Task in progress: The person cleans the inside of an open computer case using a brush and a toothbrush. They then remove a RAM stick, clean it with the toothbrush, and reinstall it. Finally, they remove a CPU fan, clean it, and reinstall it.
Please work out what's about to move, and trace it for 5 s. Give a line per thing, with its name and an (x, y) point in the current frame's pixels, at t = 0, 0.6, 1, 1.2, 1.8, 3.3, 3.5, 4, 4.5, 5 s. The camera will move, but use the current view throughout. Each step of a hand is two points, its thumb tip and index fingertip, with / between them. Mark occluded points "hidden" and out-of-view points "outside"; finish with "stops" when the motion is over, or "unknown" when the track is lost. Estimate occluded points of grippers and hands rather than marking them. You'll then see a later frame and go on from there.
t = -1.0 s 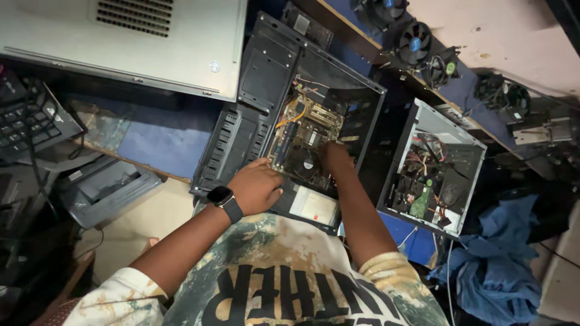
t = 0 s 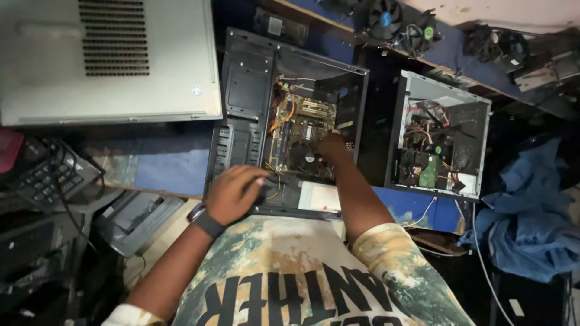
black CPU cooling fan: (309, 158) (309, 158) (309, 158) (309, 158) (309, 158) (304, 165) (307, 154) (315, 151) stops
left hand: (260, 182)/(265, 175) (250, 184)/(252, 171) (249, 182)/(251, 172) (247, 182)/(250, 172) (247, 181)/(250, 171) (274, 175)/(277, 168) (287, 170)/(291, 161) (290, 172)/(291, 155) (289, 168)/(293, 154) (291, 165)/(293, 161)
right hand: (315, 149)/(321, 151) (325, 157)/(323, 154) (323, 152)/(328, 151) (324, 151)/(329, 149) (317, 153)/(321, 153) (318, 162)/(322, 159) (311, 166)/(315, 164) (307, 172)/(317, 157) (310, 171)/(312, 152) (309, 175)/(319, 159)

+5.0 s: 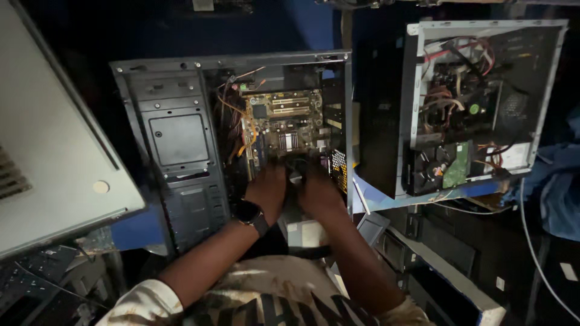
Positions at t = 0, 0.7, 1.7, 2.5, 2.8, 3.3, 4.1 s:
left hand: (277, 179)/(278, 173) (283, 175)/(284, 168) (289, 182)/(299, 172) stops
right hand: (301, 184)/(310, 161) (299, 152)/(308, 148) (313, 150)/(322, 143) (313, 150)/(319, 146) (305, 160)/(311, 152) (305, 163)/(306, 155) (318, 181)/(323, 171)

